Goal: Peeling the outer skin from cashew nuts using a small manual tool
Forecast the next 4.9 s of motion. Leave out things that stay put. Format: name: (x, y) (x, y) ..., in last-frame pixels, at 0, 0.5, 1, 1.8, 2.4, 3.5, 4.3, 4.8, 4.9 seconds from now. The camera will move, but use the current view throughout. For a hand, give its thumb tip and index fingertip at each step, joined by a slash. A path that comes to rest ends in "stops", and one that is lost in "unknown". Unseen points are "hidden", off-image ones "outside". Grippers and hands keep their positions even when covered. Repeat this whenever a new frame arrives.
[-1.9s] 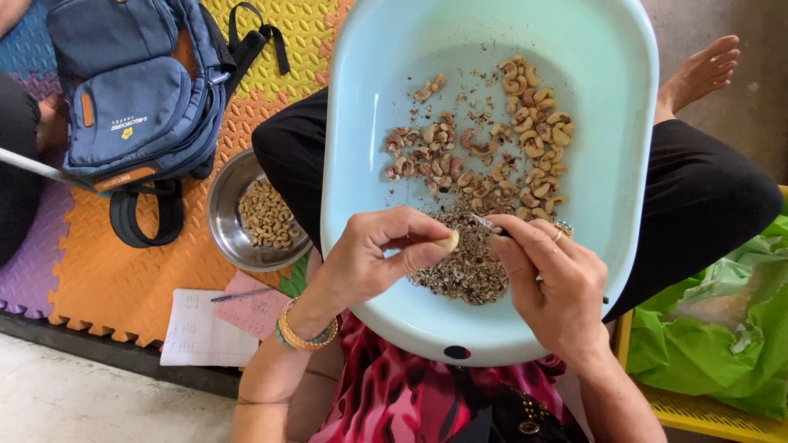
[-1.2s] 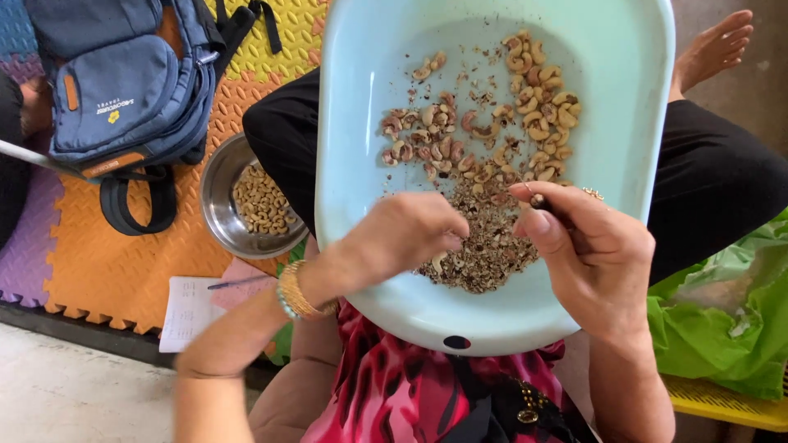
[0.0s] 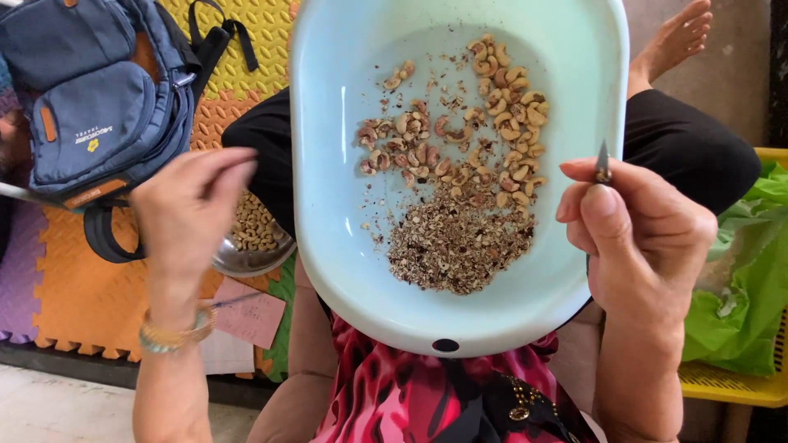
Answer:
small black-handled peeling knife: (603, 172) (604, 178) (534, 180) (508, 217) (498, 216) (491, 232) (492, 216) (450, 234) (447, 235)
cashew nut: hidden hidden hidden (456, 188) (448, 203) (441, 219) (441, 217) (427, 215) (428, 214)
left hand: (245, 168)/(245, 149) (451, 156)/(457, 161) (477, 203)/(484, 188) (446, 200)/(453, 177) (449, 222)/(457, 187) (434, 233)/(439, 201) (439, 240)/(451, 198) (427, 234)/(438, 194) (427, 234)/(438, 193)
right hand: (594, 193)/(575, 167) (596, 199)/(578, 173) (510, 202)/(512, 165) (470, 214)/(471, 190) (464, 212)/(457, 209) (452, 227)/(447, 204) (452, 218)/(464, 217) (462, 237)/(444, 228) (455, 237)/(440, 228)

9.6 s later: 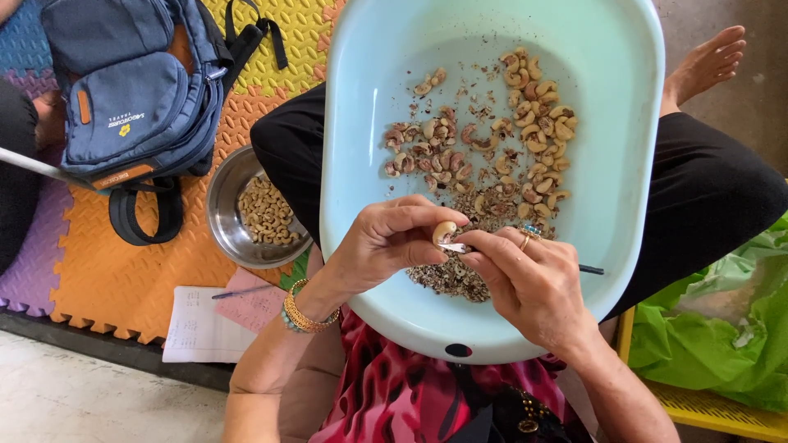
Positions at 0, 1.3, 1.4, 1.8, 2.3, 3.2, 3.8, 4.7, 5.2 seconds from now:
small black-handled peeling knife: (464, 249) (467, 234) (469, 233) (468, 232) (484, 230) (469, 228) (476, 227) (471, 228) (467, 231)
right hand: (475, 247)/(462, 237) (473, 238)/(470, 225) (474, 236)/(472, 222) (471, 234)/(470, 220) (486, 231)/(479, 217) (478, 232)/(471, 219) (492, 231)/(474, 231) (481, 232)/(470, 222) (481, 232)/(465, 227)

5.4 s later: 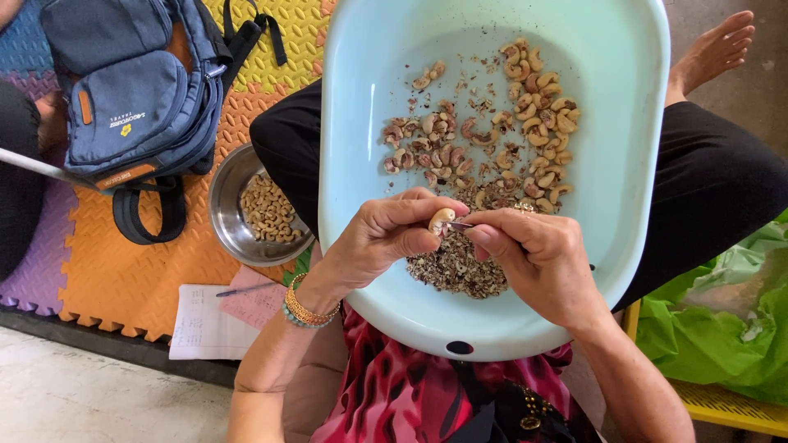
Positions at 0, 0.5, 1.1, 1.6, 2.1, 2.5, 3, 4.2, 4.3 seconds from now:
small black-handled peeling knife: (465, 225) (477, 224) (470, 228) (462, 230) (461, 227) (483, 224) (503, 228) (475, 213) (470, 221)
left hand: (436, 243)/(458, 203) (433, 240)/(450, 198) (432, 237)/(450, 197) (427, 240)/(454, 209) (436, 241)/(457, 201) (439, 234)/(444, 204) (436, 235)/(439, 212) (432, 224)/(424, 211) (430, 221)/(420, 208)
right hand: (477, 226)/(460, 224) (492, 227)/(472, 218) (473, 231)/(460, 217) (480, 230)/(458, 231) (481, 227)/(459, 229) (480, 240)/(468, 222) (469, 225)/(462, 210) (489, 217)/(476, 196) (485, 226)/(467, 206)

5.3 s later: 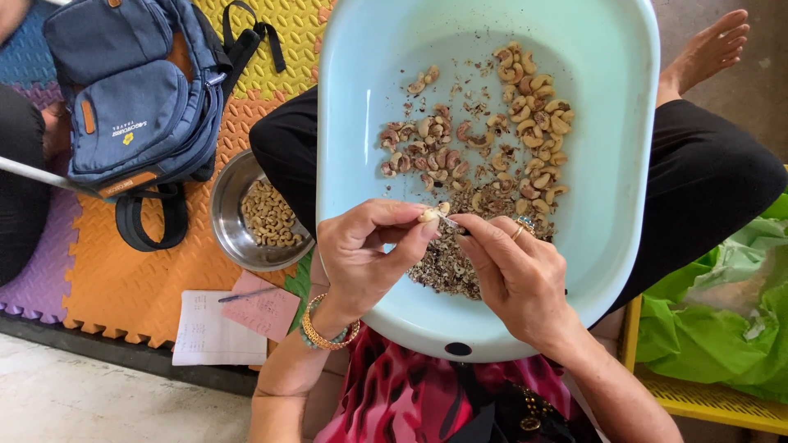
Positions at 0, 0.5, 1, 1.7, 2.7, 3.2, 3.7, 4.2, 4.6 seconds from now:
small black-handled peeling knife: (458, 228) (462, 219) (467, 219) (461, 221) (495, 231) (496, 240) (458, 237) (454, 242) (447, 244)
cashew nut: (433, 213) (430, 214) (435, 213) (433, 212) (450, 226) (437, 223) (436, 226) stops
left hand: (432, 229)/(420, 215) (425, 231)/(416, 215) (431, 225)/(426, 205) (431, 223)/(421, 209) (443, 235)/(440, 225) (428, 229)/(432, 211) (438, 248)/(436, 205) stops
right hand: (470, 234)/(454, 220) (479, 221)/(463, 203) (480, 224)/(458, 213) (476, 225)/(454, 216) (471, 226)/(459, 221) (472, 236)/(457, 221) (463, 241)/(447, 222) stops

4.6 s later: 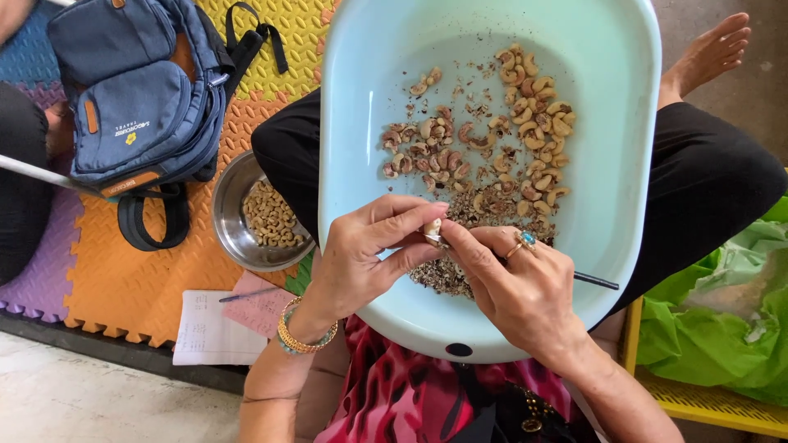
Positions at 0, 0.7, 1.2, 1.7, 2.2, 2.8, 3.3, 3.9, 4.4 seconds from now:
small black-handled peeling knife: (448, 246) (587, 278) (448, 245) (453, 246) (453, 249) stops
left hand: (437, 247)/(442, 205) (439, 246)/(447, 222) (416, 221)/(428, 204) (425, 251)/(439, 219) (434, 261)/(440, 222) (434, 260)/(442, 227) (433, 260)/(443, 229) (434, 260)/(446, 232) (436, 252)/(443, 221)
right hand: (468, 243)/(446, 222) (464, 246)/(446, 232) (462, 244)/(445, 230) (468, 248)/(449, 233) (469, 251)/(450, 237) (464, 250)/(445, 240) (470, 253)/(457, 244) stops

